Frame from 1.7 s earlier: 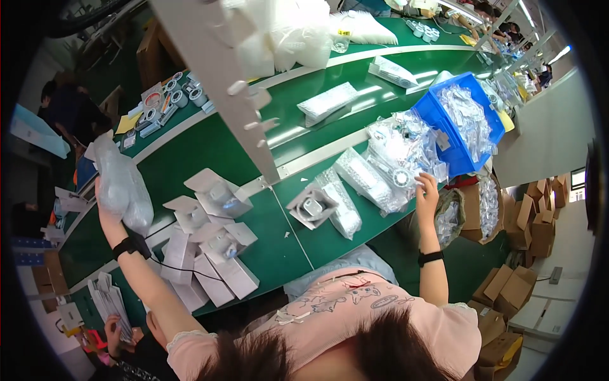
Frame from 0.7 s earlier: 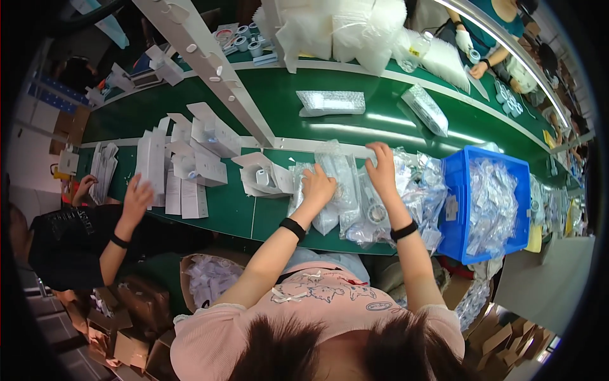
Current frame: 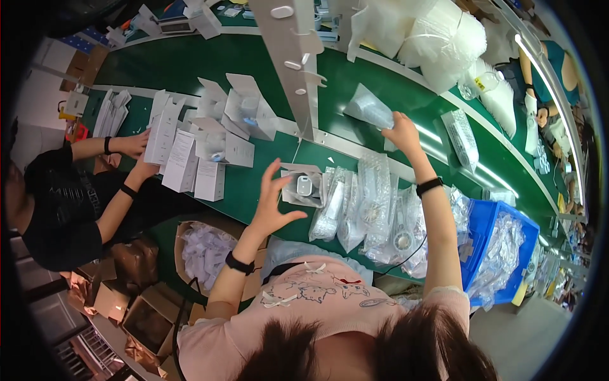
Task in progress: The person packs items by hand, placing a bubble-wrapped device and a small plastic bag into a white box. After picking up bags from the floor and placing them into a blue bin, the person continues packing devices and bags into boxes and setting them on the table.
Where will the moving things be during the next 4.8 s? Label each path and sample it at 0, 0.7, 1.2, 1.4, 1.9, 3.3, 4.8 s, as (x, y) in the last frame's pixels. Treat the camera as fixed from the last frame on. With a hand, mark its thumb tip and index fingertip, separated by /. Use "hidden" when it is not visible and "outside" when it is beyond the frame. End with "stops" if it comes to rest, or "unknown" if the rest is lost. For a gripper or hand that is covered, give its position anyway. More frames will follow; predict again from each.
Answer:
white box 1: (303, 186) (277, 172) (276, 173) (275, 173) (274, 177) (244, 139) (244, 139)
white box 5: (164, 130) (164, 130) (164, 130) (164, 130) (164, 130) (157, 175) (276, 188)
bubble-wrapped device 2: (371, 110) (308, 166) stops
bubble-wrapped device 3: (461, 140) (461, 140) (461, 140) (461, 140) (461, 140) (461, 140) (283, 192)
small plastic bag 1: hidden hidden (431, 184) (401, 179) (271, 186) (246, 149) (246, 149)
left hand: (303, 201)/(285, 173) (280, 192)/(264, 175) (275, 183)/(268, 177) (273, 175)/(267, 171) (274, 172)/(269, 168) (182, 190)/(143, 179) (288, 210)/(261, 192)
right hand: (389, 131)/(394, 117) (372, 202)/(381, 191) (427, 191)/(435, 187) (396, 192)/(420, 177) (289, 197)/(281, 189) (263, 195)/(290, 144) (355, 193)/(363, 179)

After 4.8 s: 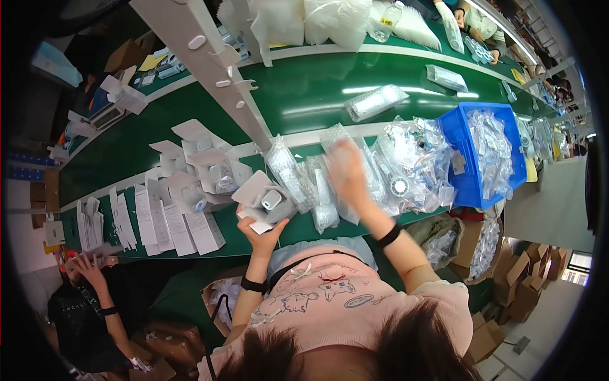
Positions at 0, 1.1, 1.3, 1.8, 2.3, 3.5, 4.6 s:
white box 5: (264, 203) (256, 208) (257, 206) (259, 161) (247, 161) (240, 162) (240, 162)
white box 6: hidden (146, 217) (146, 217) (146, 217) (148, 210) (313, 201) (271, 205)
bubble-wrapped device 3: (271, 199) hidden hidden (267, 164) (251, 163) (245, 164) (245, 164)
bubble-wrapped device 4: (376, 102) (376, 102) (376, 102) (376, 102) (376, 102) (343, 201) (282, 211)
small plastic bag 2: hidden (265, 217) (267, 214) (272, 174) (258, 173) hidden hidden
left hand: (286, 218)/(254, 215) (258, 209)/(251, 207) (259, 211)/(253, 210) (184, 210)/(170, 209) (160, 222)/(139, 220) (311, 231)/(291, 183) (290, 224)/(254, 220)
right hand: (334, 170)/(333, 154) (281, 222)/(269, 220) (287, 225)/(272, 212) (271, 195)/(275, 154) (262, 186)/(263, 149) (340, 202)/(346, 164) (339, 177)/(335, 159)

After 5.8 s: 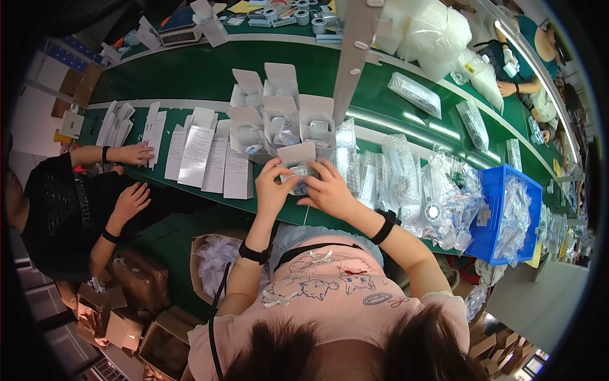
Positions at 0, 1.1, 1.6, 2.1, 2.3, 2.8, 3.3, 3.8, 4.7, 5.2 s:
white box 6: (299, 170) (287, 166) stops
white box 7: (195, 152) (204, 185) (394, 139) (390, 173) (381, 183) (369, 181) (338, 199) (339, 203) (330, 201) (330, 190)
bubble-wrapped device 5: (415, 94) (393, 75) (441, 154) (424, 201) (464, 188) (407, 165) (352, 202) (348, 206) (331, 207) (328, 194)
small plastic bag 4: hidden hidden hidden hidden hidden hidden hidden (446, 161) (333, 206) (330, 202)
left hand: (297, 178)/(290, 173) (233, 203)/(205, 189) (369, 202)/(341, 154) (384, 205)/(384, 157) (376, 204)/(376, 163) (367, 199)/(350, 172) (333, 219)/(316, 194) (330, 216)/(326, 200) (310, 204)/(308, 194) (254, 186)/(244, 158)
right hand: (309, 199)/(306, 187) (395, 93)/(395, 71) (430, 166)/(428, 134) (417, 200)/(426, 170) (453, 187)/(456, 168) (392, 174)/(416, 155) (435, 171)/(442, 159) (440, 167)/(447, 162) (347, 238)/(341, 216) (328, 216)/(339, 184)

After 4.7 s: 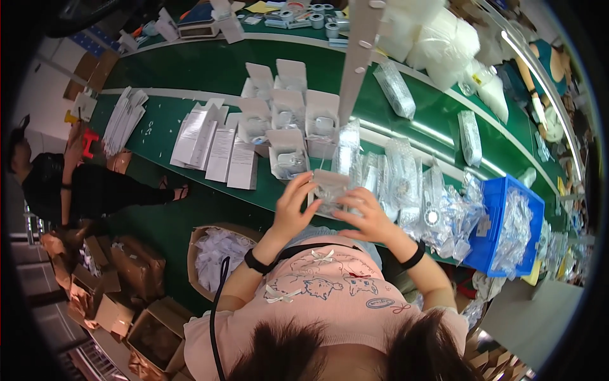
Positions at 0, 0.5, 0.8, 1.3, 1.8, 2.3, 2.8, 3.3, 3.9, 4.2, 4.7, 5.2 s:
white box 2: (258, 84) (258, 84) (258, 84) (258, 84) (258, 84) (258, 84) (258, 84) (258, 84) (258, 84) (264, 90) (266, 47) (220, 20)
white box 3: (290, 78) (290, 78) (290, 78) (290, 78) (290, 78) (290, 78) (290, 78) (290, 78) (290, 78) (291, 85) (289, 45) (238, 10)
white box 7: (329, 192) (330, 186) (344, 178) (285, 167) (275, 158) stops
white box 8: (243, 166) (243, 160) (238, 161) (212, 171) (171, 127) (170, 125) (177, 114) (179, 111) (173, 110) stops
bubble-wrapped device 5: (329, 196) (329, 189) (344, 181) (285, 169) (274, 158) stops
bubble-wrapped device 6: (395, 90) (395, 90) (395, 90) (395, 90) (395, 90) (343, 73) (438, 175) (435, 174) stops
bubble-wrapped device 7: (469, 138) (469, 138) (469, 138) (469, 138) (469, 138) (469, 138) (469, 138) (414, 107) (453, 168) stops
small plastic bag 4: (332, 199) (330, 198) (344, 191) (289, 179) (286, 167) hidden hidden hidden hidden hidden hidden hidden
left hand: (310, 197)/(308, 186) (257, 178)/(250, 150) (244, 181)/(238, 151) (223, 199)/(196, 172) (179, 154)/(156, 130) (177, 133)/(169, 116) (185, 115)/(181, 108) (179, 132)/(175, 117) (254, 71)/(262, 49) (281, 82)/(289, 75) (282, 32)/(280, 31) (290, 90)/(300, 82)
right hand: (344, 234)/(340, 210) (328, 213)/(341, 182) (335, 212)/(346, 187) (296, 195)/(304, 163) (317, 183)/(317, 164) (349, 93)/(359, 76) (429, 197)/(441, 183) (409, 122)/(422, 110) (452, 181)/(459, 169) (423, 176)/(432, 164) (377, 180)/(385, 167) (329, 159)/(353, 128)

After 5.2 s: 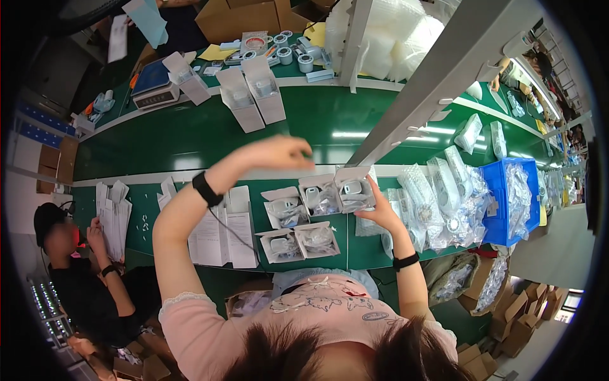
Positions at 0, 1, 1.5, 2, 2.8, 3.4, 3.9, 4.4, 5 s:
white box 1: (320, 197) (282, 98) (229, 99) stops
white box 4: (285, 210) (257, 116) (208, 127) stops
white box 5: (355, 191) (317, 95) (271, 110) (271, 110) (271, 110) (271, 110) (271, 110) (271, 110) hidden
white box 6: (281, 247) (281, 247) (283, 249) (307, 159) (304, 139) stops
white box 7: (317, 240) (317, 240) (317, 242) (337, 145) (324, 107) stops
white box 9: (241, 231) (241, 231) (241, 231) (241, 231) (243, 232) (329, 235) (333, 205) (339, 196) (325, 206)
bubble-wrapped device 3: (353, 190) (320, 95) (309, 96) hidden hidden hidden hidden hidden hidden
bubble-wrapped device 4: (281, 247) (281, 247) (289, 201) (297, 161) (300, 123) hidden hidden hidden hidden
bubble-wrapped device 5: (318, 239) (318, 239) (317, 241) (330, 147) (318, 91) hidden hidden hidden hidden
bubble-wrapped device 8: (468, 133) (468, 133) (468, 133) (468, 133) (468, 133) (468, 133) (406, 125) (414, 156) (376, 214)
left hand: (305, 165)/(306, 149) (266, 88)/(263, 83) (298, 242)/(306, 231) (311, 132)/(311, 127) (251, 226)/(239, 200) (333, 243)/(314, 205) (334, 228)/(317, 193) (341, 213)/(317, 191) (328, 220)/(301, 206)
right hand: (357, 214)/(367, 176) (315, 111)/(341, 94) (348, 208)/(346, 197) (360, 223)/(356, 215) (330, 230)/(325, 223) (336, 233)/(339, 208) (403, 119)/(417, 111) (419, 151)/(425, 134) (436, 188)/(442, 177)

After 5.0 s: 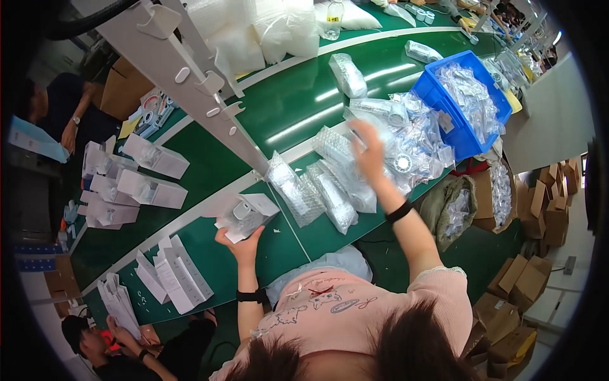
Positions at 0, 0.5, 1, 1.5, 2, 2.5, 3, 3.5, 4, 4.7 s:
white box 9: (244, 216) (246, 214) (242, 210) (233, 211) (274, 150) (193, 120) stops
white box 10: (176, 280) (176, 280) (176, 280) (176, 280) (211, 254) (255, 244) (242, 196) (242, 187) (238, 218) (235, 219)
bubble-wrapped device 8: (242, 211) (246, 200) (222, 216) (188, 235) hidden hidden hidden hidden hidden hidden
bubble-wrapped device 9: (348, 75) (348, 75) (348, 75) (348, 75) (348, 75) (348, 75) (295, 119) (243, 156) (243, 216) (232, 224)
small plastic bag 5: hidden (438, 121) (250, 215) (249, 213) hidden hidden hidden hidden hidden hidden
small plastic bag 6: hidden hidden hidden hidden hidden hidden hidden hidden (415, 124) (357, 135)
left hand: (261, 226)/(226, 226) (257, 229)/(221, 221) (237, 213)/(231, 215) (213, 224)/(192, 219) (234, 261)/(198, 254) (251, 235)/(233, 225) (259, 215)/(223, 188) (269, 205)/(235, 203) (256, 232)/(222, 228) (243, 228)/(235, 228)
right hand: (354, 140)/(352, 126) (425, 124)/(430, 119) (262, 207)/(259, 195) (268, 224)/(248, 206) (316, 168)/(314, 130) (234, 114)/(242, 83) (289, 105)/(296, 84) (253, 170)/(269, 140) (406, 133)/(415, 128) (363, 132)/(366, 119)

